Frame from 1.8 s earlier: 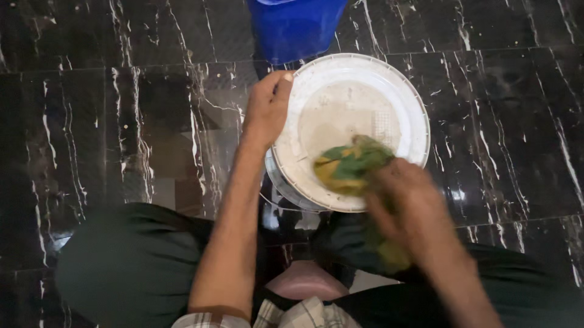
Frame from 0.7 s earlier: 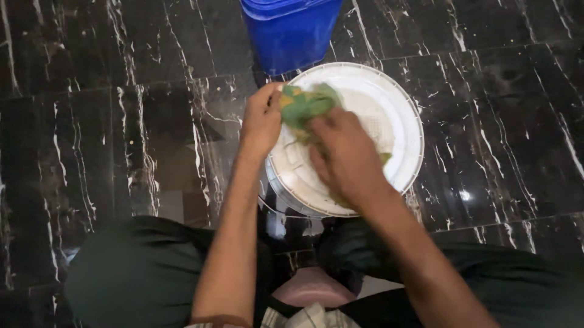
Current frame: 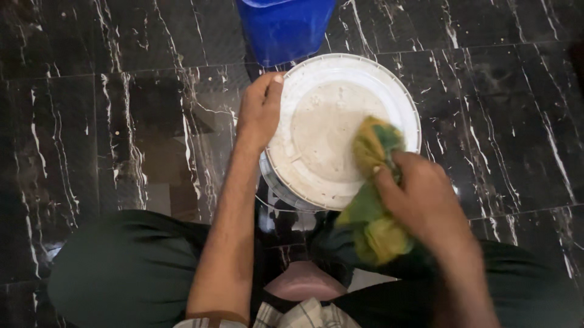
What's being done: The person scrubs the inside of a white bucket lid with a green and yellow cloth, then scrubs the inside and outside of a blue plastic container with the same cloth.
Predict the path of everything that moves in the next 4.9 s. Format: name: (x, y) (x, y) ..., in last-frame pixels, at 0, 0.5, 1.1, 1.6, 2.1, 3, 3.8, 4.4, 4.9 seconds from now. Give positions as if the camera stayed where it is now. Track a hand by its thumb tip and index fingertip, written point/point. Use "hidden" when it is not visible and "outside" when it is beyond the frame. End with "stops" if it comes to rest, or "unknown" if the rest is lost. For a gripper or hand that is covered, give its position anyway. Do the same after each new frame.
green and yellow cloth: (376, 187) (368, 109) (314, 133) (331, 124) (385, 88) (376, 136) (322, 177) (343, 171) (367, 172)
right hand: (382, 172)/(388, 178) (388, 133)/(405, 99) (333, 173)/(318, 147) (337, 172)/(322, 140) (397, 121)/(392, 91) (372, 180)/(377, 149) (321, 222)/(324, 194) (338, 217)/(344, 185) (369, 210)/(372, 185)

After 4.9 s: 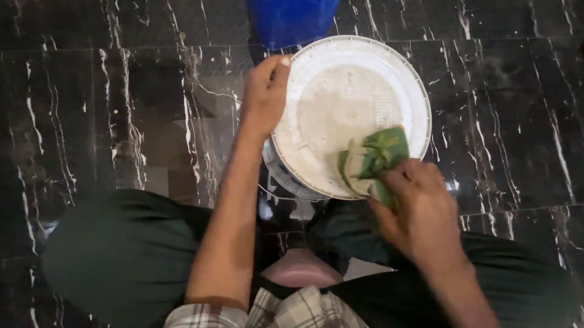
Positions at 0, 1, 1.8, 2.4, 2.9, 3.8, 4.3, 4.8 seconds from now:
green and yellow cloth: (374, 162) (324, 153) (317, 148) (359, 162) (323, 158) (393, 88) (374, 91) (354, 71)
right hand: (373, 201)/(378, 176) (316, 200)/(318, 167) (308, 195)/(310, 161) (352, 202)/(356, 170) (326, 209)/(321, 173) (390, 110)/(402, 88) (435, 84)/(444, 61) (344, 123)/(347, 84)

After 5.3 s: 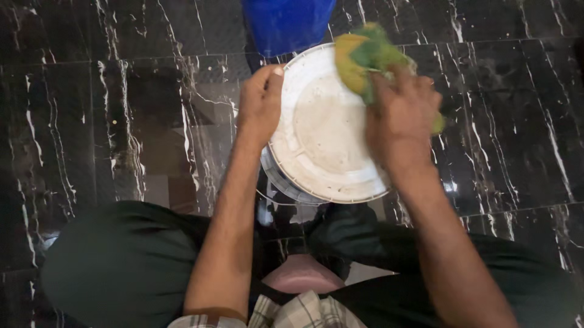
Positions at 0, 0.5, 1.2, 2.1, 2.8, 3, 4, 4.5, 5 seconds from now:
green and yellow cloth: (374, 66) (395, 91) (368, 75) (338, 60) (310, 80) (307, 132) (375, 165) (328, 85) (369, 168)
left hand: (280, 70)/(286, 71) (280, 70)/(288, 72) (280, 71)/(287, 71) (270, 64)/(284, 69) (267, 61)/(287, 66) (268, 60)/(288, 67) (283, 70)/(288, 73) stops
right hand: (376, 104)/(372, 75) (393, 126)/(402, 102) (380, 106)/(377, 82) (344, 103)/(331, 78) (320, 115)/(309, 89) (304, 179)/(286, 153) (381, 199)/(383, 173) (334, 115)/(328, 92) (361, 184)/(365, 155)

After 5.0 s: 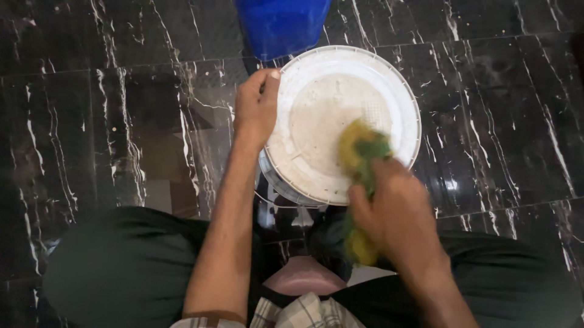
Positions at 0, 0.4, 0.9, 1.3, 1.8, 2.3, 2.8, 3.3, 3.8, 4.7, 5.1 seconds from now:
green and yellow cloth: (365, 169) (380, 95) (315, 151) (343, 92) (366, 72) (301, 137) (308, 91) (311, 67) (324, 174) (383, 151) (309, 97)
left hand: (274, 74)/(280, 75) (277, 72)/(280, 75) (272, 71)/(279, 78) (271, 68)/(282, 74) (269, 70)/(280, 73) (265, 68)/(281, 73) (261, 69)/(280, 75) (261, 66)/(281, 71) (266, 66)/(284, 73) (279, 74)/(284, 76) (279, 85)/(284, 73)
right hand: (357, 185)/(361, 156) (386, 95)/(396, 72) (333, 164)/(329, 133) (345, 130)/(342, 103) (369, 92)/(374, 59) (318, 172)/(307, 139) (300, 137)/(286, 117) (313, 101)/(301, 75) (331, 219)/(315, 193) (390, 182)/(387, 155) (312, 131)/(302, 109)

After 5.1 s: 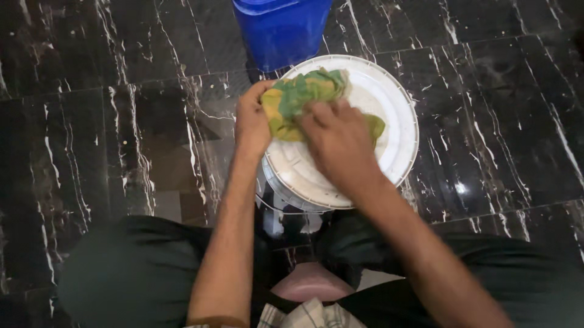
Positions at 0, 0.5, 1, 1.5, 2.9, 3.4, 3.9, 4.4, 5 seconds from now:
green and yellow cloth: (306, 104) (377, 147) (301, 91) (386, 120) (299, 193) (365, 103) (399, 68) (293, 165) (303, 158)
left hand: (278, 94)/(283, 81) (275, 82)/(281, 85) (278, 89)/(281, 78) (274, 83)/(279, 84) (275, 82)/(280, 85) (277, 82)/(282, 84) (274, 82)/(279, 83) (264, 77)/(281, 83) (263, 77)/(283, 84)
right hand: (310, 136)/(299, 116) (368, 163)/(385, 150) (313, 132)/(304, 114) (365, 149)/(383, 135) (314, 213)/(309, 198) (360, 144)/(359, 123) (387, 99)/(392, 84) (309, 184)/(299, 167) (301, 188)/(288, 174)

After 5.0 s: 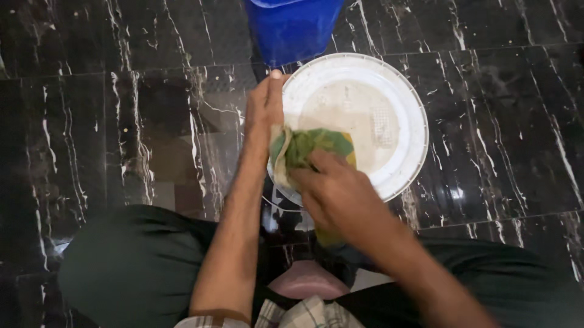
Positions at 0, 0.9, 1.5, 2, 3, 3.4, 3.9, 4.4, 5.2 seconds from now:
green and yellow cloth: (312, 157) (315, 105) (317, 157) (315, 95) (420, 192) (365, 190) (412, 173) (410, 169) (353, 155)
white bucket with teal label: (346, 135) (345, 136) (345, 133) (346, 135) (343, 134) (308, 118) (308, 126) (331, 125) (369, 79)
left hand: (274, 73)/(293, 81) (274, 74)/(295, 80) (273, 74)/(293, 80) (273, 81)/(285, 77) (281, 83)/(282, 85) (230, 74)/(241, 85) (205, 117)/(219, 121) (269, 155)/(273, 158) (260, 36)/(262, 32)
right hand: (310, 187)/(297, 172) (349, 118)/(337, 109) (316, 200)/(304, 182) (309, 133)/(300, 120) (447, 175)/(433, 173) (377, 172)/(367, 168) (421, 153)/(411, 144) (416, 154)/(415, 137) (355, 168)/(376, 140)

